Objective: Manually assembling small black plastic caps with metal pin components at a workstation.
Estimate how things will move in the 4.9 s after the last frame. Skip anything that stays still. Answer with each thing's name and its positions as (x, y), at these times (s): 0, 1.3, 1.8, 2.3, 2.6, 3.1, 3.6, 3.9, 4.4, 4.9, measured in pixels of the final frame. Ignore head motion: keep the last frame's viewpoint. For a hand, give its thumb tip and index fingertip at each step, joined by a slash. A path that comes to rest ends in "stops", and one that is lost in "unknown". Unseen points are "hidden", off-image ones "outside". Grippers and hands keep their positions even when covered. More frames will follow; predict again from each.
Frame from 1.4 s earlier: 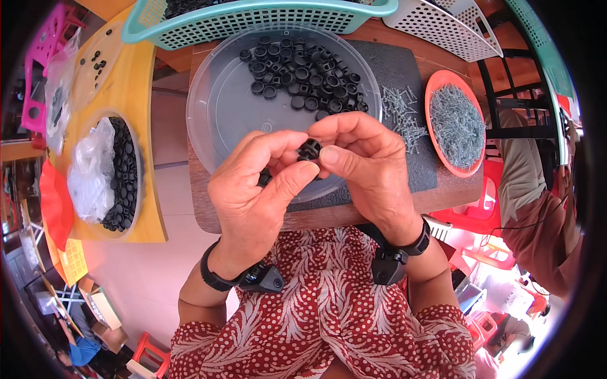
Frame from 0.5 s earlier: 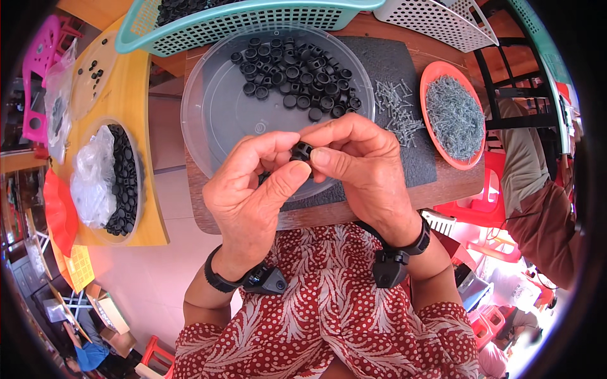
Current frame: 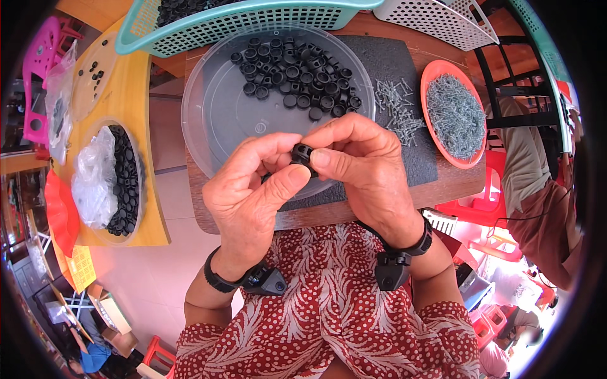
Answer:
black plastic cap assembly: (302, 154) (302, 157) (331, 112) hidden hidden hidden hidden hidden hidden hidden
small black plastic base with hole: hidden hidden hidden hidden hidden (245, 155) (249, 153) (267, 149) (288, 154) (301, 152)
left hand: (306, 172)/(293, 138) (311, 168)/(295, 143) (267, 162)/(262, 138) (234, 162)/(236, 146) (244, 180)/(240, 169) (240, 165)/(245, 147) (250, 162)/(249, 150) (265, 158)/(266, 141) (281, 149)/(288, 138) (301, 156)/(295, 123)
right hand: (315, 155)/(315, 142) (309, 183)/(310, 147) (325, 130)/(336, 102) outside (443, 2)/outside (394, 132)/(392, 122) (366, 114)/(371, 111) (379, 117)/(385, 116) (386, 114)/(393, 114) (328, 166)/(332, 152)

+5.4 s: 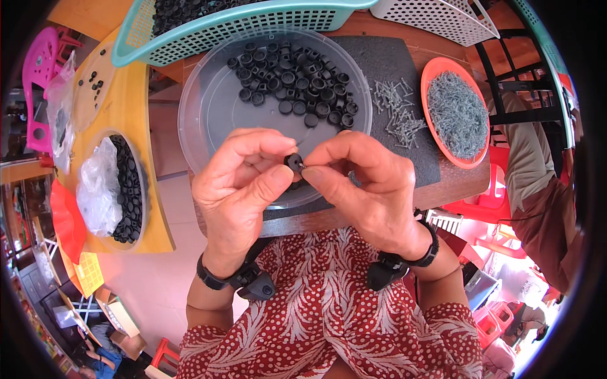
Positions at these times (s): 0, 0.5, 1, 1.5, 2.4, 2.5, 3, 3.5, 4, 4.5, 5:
small black plastic base with hole: (294, 162) (298, 170) (294, 169) (246, 146) (259, 146) (262, 147) (278, 152) (277, 156) (288, 156) (290, 161) (296, 165)
small metal pin: (302, 166) (287, 158) (273, 151) (259, 145) (270, 143) (272, 146) (287, 150) hidden hidden hidden hidden
round black plastic cap: (285, 107) (285, 107) (285, 107) (285, 115) (283, 134) (285, 138) (294, 147) (291, 151) (294, 154) (297, 157) (303, 162)
left hand: (290, 172)/(280, 137) (299, 178)/(297, 150) (291, 179)/(291, 157) (243, 147)/(242, 133) (252, 150)/(251, 135) (256, 152)/(254, 137) (278, 162)/(265, 143) (283, 162)/(269, 147) (289, 167)/(278, 151) (299, 173)/(283, 141) (308, 182)/(296, 151)
right hand: (317, 172)/(318, 162) (312, 174)/(310, 161) (309, 174)/(308, 162) (311, 122)/(302, 109) (295, 148)/(290, 121) (299, 148)/(290, 125) (310, 148)/(292, 129) (304, 152)/(290, 133) (309, 158)/(291, 137) (311, 158)/(302, 144) (318, 161)/(312, 150)

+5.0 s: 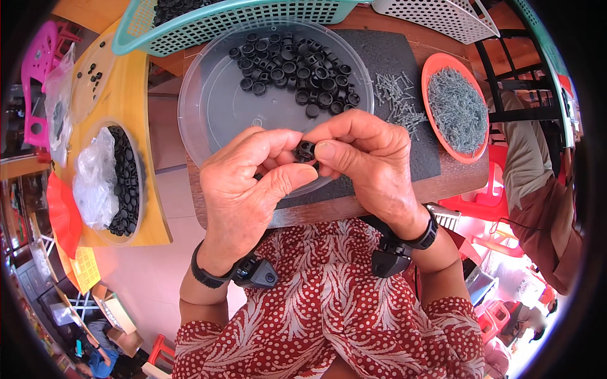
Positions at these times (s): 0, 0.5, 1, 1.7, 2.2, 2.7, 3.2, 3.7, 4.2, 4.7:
round black plastic cap: (305, 151) (309, 155) (309, 158) (313, 163) hidden hidden hidden hidden hidden hidden
small black plastic base with hole: hidden hidden hidden hidden hidden (257, 158) (254, 149) (271, 159) (301, 160) (306, 162)
small metal pin: hidden hidden hidden hidden hidden hidden hidden hidden (331, 163) (316, 160)
left hand: (310, 171)/(298, 140) (319, 174)/(300, 152) (324, 172)/(297, 157) (319, 178)/(296, 162) (248, 174)/(245, 161) (258, 163)/(251, 155) (248, 158)/(247, 144) (265, 164)/(262, 145) (287, 162)/(295, 145) (297, 172)/(295, 141)
right hand: (320, 150)/(315, 139) (323, 153)/(314, 145) (322, 155)/(315, 151) (318, 168)/(315, 151) outside/(419, 0) outside (411, 144)/(407, 137) (403, 145)/(405, 139) (355, 165)/(357, 150) (329, 166)/(329, 151)

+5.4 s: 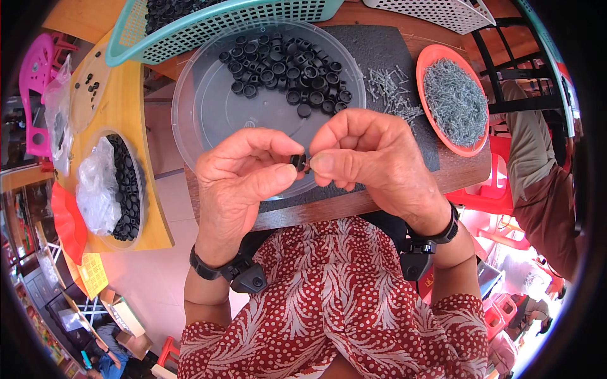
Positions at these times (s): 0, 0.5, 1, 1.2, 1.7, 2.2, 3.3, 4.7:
small black plastic base with hole: (299, 162) (303, 165) (290, 154) (278, 153) (261, 146) (265, 142) (248, 138) (265, 154)
small metal pin: (308, 163) (300, 159) (293, 156) (290, 154) (272, 146) (275, 141) (259, 133) (276, 153)
round black plastic cap: (303, 111) (303, 111) (303, 111) (303, 111) (294, 122) (284, 134) (278, 128) (296, 150)
left hand: (290, 172)/(288, 143) (298, 176)/(296, 152) (291, 162)/(286, 142) (277, 156)/(275, 142) (260, 149)/(256, 133) (259, 145)/(258, 128) (241, 142)/(240, 127) (262, 167)/(254, 142)
right hand: (321, 157)/(319, 153) (317, 153)/(317, 151) (303, 155)/(306, 145) (314, 132)/(317, 123) (322, 120)/(316, 116) (308, 145)/(302, 129) (292, 139)/(290, 126) (309, 162)/(299, 133)

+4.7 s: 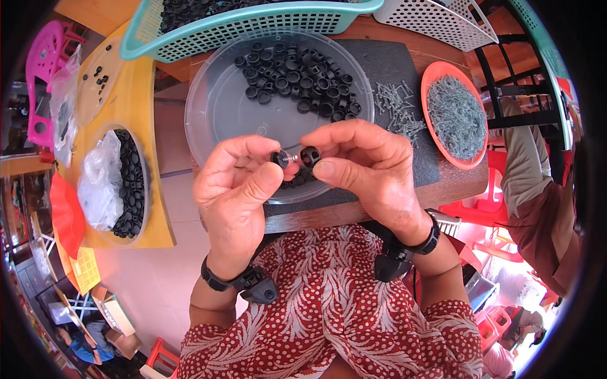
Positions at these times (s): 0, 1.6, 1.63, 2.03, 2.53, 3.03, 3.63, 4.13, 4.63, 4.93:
small black plastic base with hole: (280, 158) hidden hidden (298, 161) (300, 163) hidden hidden hidden hidden hidden
round black plastic cap: (309, 156) (311, 156) (311, 156) (308, 157) (308, 159) (302, 165) (309, 170) (310, 174) (311, 166) (310, 173)
left hand: (277, 170)/(269, 146) (307, 168)/(294, 153) (307, 168)/(294, 152) (301, 170)/(290, 153) (303, 170)/(292, 154) (304, 181)/(290, 154) (316, 188)/(306, 158) (316, 190)/(305, 166) (324, 182)/(300, 160) (319, 185)/(295, 170)
right hand: (319, 168)/(312, 140) (323, 162)/(317, 138) (323, 163)/(317, 139) (322, 160)/(313, 140) (320, 161)/(313, 140) (315, 168)/(310, 152) (324, 168)/(315, 157) (324, 170)/(316, 163) (324, 166)/(319, 159) (314, 188)/(313, 167)

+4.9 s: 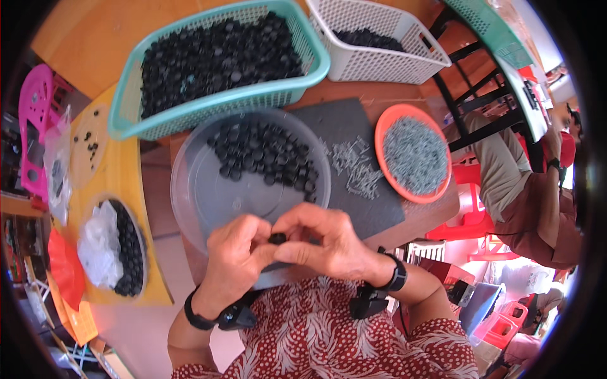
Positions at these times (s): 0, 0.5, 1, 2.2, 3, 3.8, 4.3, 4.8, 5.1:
small black plastic base with hole: hidden hidden hidden (228, 226) (252, 227) hidden hidden hidden hidden
small metal pin: hidden hidden hidden hidden (348, 180) (329, 209) (325, 226) (312, 217) (290, 208)
left hand: (287, 247)/(265, 237) (217, 226)/(204, 210) (233, 250)/(228, 238) (225, 234)/(222, 223) (254, 234)/(247, 225) (279, 221)/(281, 203) (313, 231)/(308, 226) (303, 217)/(302, 218) (280, 208)/(287, 208)
right hand: (281, 251)/(279, 234) (365, 86)/(358, 81) (379, 28)/(381, 28) (353, 187)/(354, 184) (357, 185)/(353, 177) (344, 210)/(333, 187) (341, 220)/(333, 200) (329, 220)/(327, 206) (301, 219)/(297, 208)

